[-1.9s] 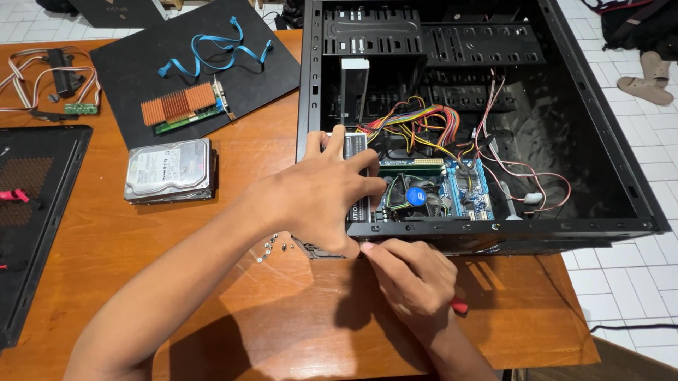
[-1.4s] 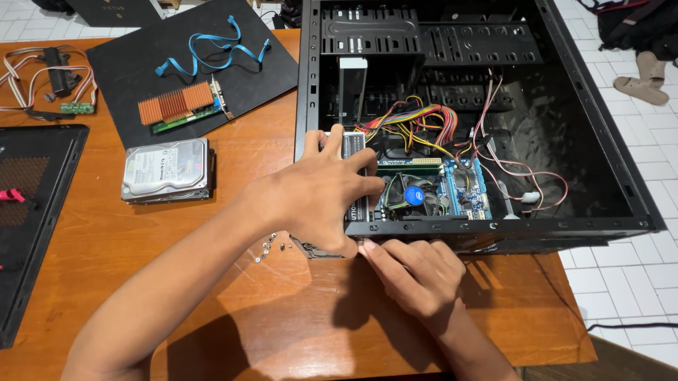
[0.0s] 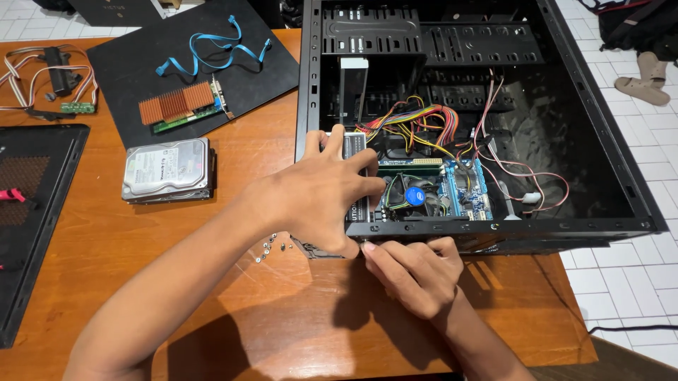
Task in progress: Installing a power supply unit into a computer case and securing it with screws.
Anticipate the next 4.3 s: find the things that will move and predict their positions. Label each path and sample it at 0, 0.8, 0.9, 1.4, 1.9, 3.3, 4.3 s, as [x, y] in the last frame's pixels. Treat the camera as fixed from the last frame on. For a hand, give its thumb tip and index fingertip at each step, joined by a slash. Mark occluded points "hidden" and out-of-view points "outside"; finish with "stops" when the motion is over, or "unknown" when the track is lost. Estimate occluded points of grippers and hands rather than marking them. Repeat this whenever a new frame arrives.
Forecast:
small silver screw: [361, 243] [360, 244] [360, 244] [361, 243] [360, 244] [367, 256] [362, 243]
right hand: [371, 254]/[370, 245] [389, 258]/[367, 244] [395, 261]/[366, 242] [381, 263]/[370, 244] [391, 271]/[367, 244] [379, 264]/[380, 254] [372, 248]/[372, 242]

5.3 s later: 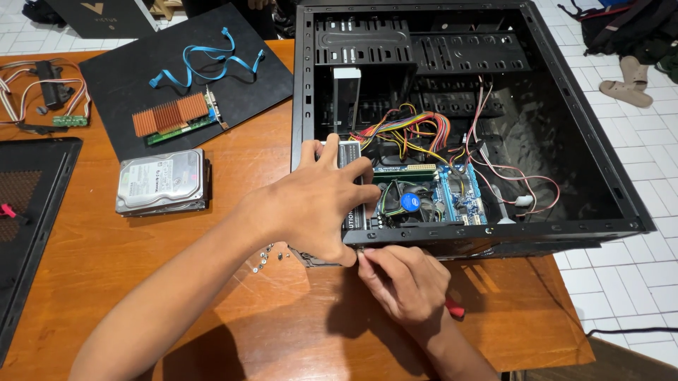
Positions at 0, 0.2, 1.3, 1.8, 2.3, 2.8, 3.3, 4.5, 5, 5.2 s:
small silver screw: [360, 250] [360, 250] [360, 250] [361, 250] [359, 249] [361, 250] hidden [379, 304] [374, 309] [377, 301]
left hand: [353, 257]/[361, 217] [353, 259]/[361, 216] [352, 257]/[361, 217] [341, 262]/[362, 217] [349, 261]/[360, 216] [346, 257]/[367, 211] [382, 194]/[372, 167] [374, 172]/[373, 140] [375, 174]/[370, 144] [375, 178]/[371, 146]
right hand: [361, 255]/[370, 250] [362, 255]/[368, 249] [361, 255]/[370, 251] [356, 255]/[370, 253] [359, 253]/[372, 257] [360, 253]/[370, 250] [333, 289]/[341, 281] [381, 305]/[375, 311] [377, 307]/[371, 310] [377, 300]/[370, 302]

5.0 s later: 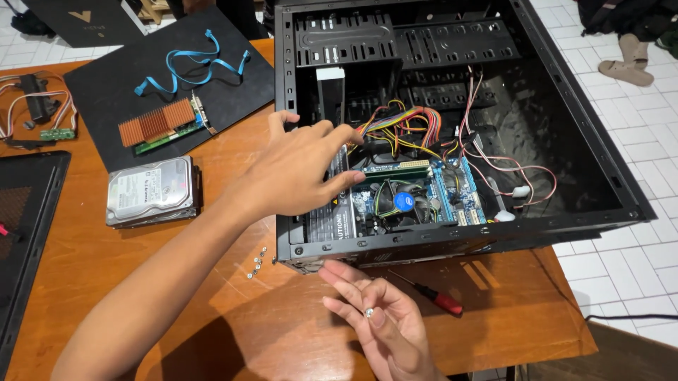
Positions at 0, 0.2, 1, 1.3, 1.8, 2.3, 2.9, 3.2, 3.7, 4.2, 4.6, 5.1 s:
small silver screw: [369, 313] [371, 305] [375, 296] [374, 299] [364, 276] [358, 258] stops
left hand: [364, 174]/[359, 143] [364, 178]/[360, 145] [360, 162]/[358, 143] stops
right hand: [370, 311]/[365, 314] [371, 304]/[364, 306] [377, 295]/[370, 301] [377, 298]/[368, 302] [358, 281]/[367, 276] [352, 264]/[364, 263] [350, 259]/[367, 264] [349, 262]/[364, 258] [351, 261]/[362, 256] [345, 261]/[362, 261] [350, 261]/[364, 271] [349, 265]/[368, 259]

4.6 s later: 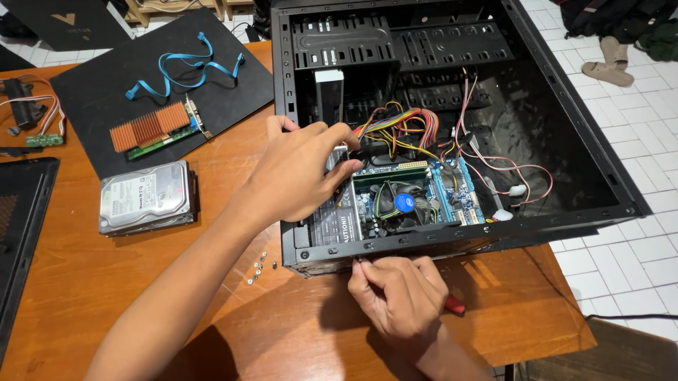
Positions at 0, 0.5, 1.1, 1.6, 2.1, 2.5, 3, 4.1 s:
red and black screwdriver: [450, 303] [450, 303] [426, 292] [448, 315] [400, 321] [393, 317] [389, 318] [381, 315]
right hand: [354, 265]/[367, 275] [352, 269]/[371, 262] [388, 291]/[403, 290] [434, 322]/[456, 310] [398, 325]/[403, 324] [388, 323]/[395, 320] [397, 320]/[386, 322] [375, 346]/[389, 318]

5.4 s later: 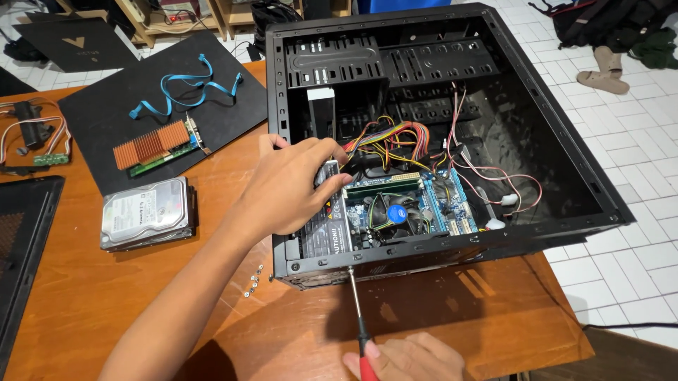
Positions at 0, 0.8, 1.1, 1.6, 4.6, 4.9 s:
red and black screwdriver: [362, 331] [377, 328] [373, 331] [359, 331] stops
right hand: [345, 346]/[374, 338] [355, 348]/[391, 358] [370, 348]/[382, 341] [370, 351]/[352, 357] [355, 359]/[348, 342] [360, 351]/[355, 351]

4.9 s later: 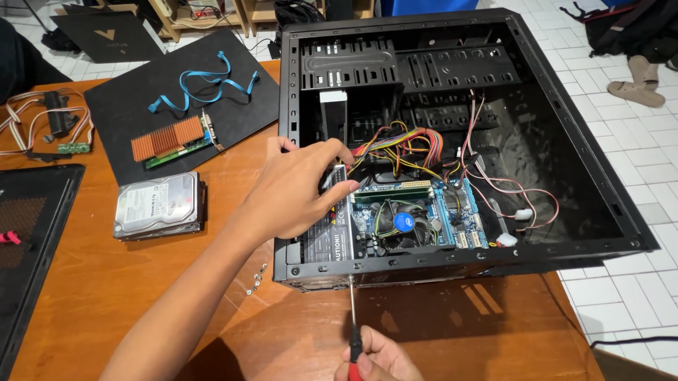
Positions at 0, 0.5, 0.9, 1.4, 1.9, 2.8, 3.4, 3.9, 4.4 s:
left hand: [358, 181]/[345, 169] [357, 180]/[343, 168] [358, 182]/[337, 171] [357, 184]/[335, 173] [358, 182]/[333, 173] [360, 187]/[332, 177] [363, 183]/[323, 188] stops
right hand: [358, 356]/[352, 356] [349, 356]/[369, 355] [351, 351]/[365, 354] [361, 349]/[361, 355] [355, 338]/[354, 356] [357, 326]/[349, 352] [358, 320]/[344, 351] [360, 319]/[354, 348] [355, 316]/[344, 352]

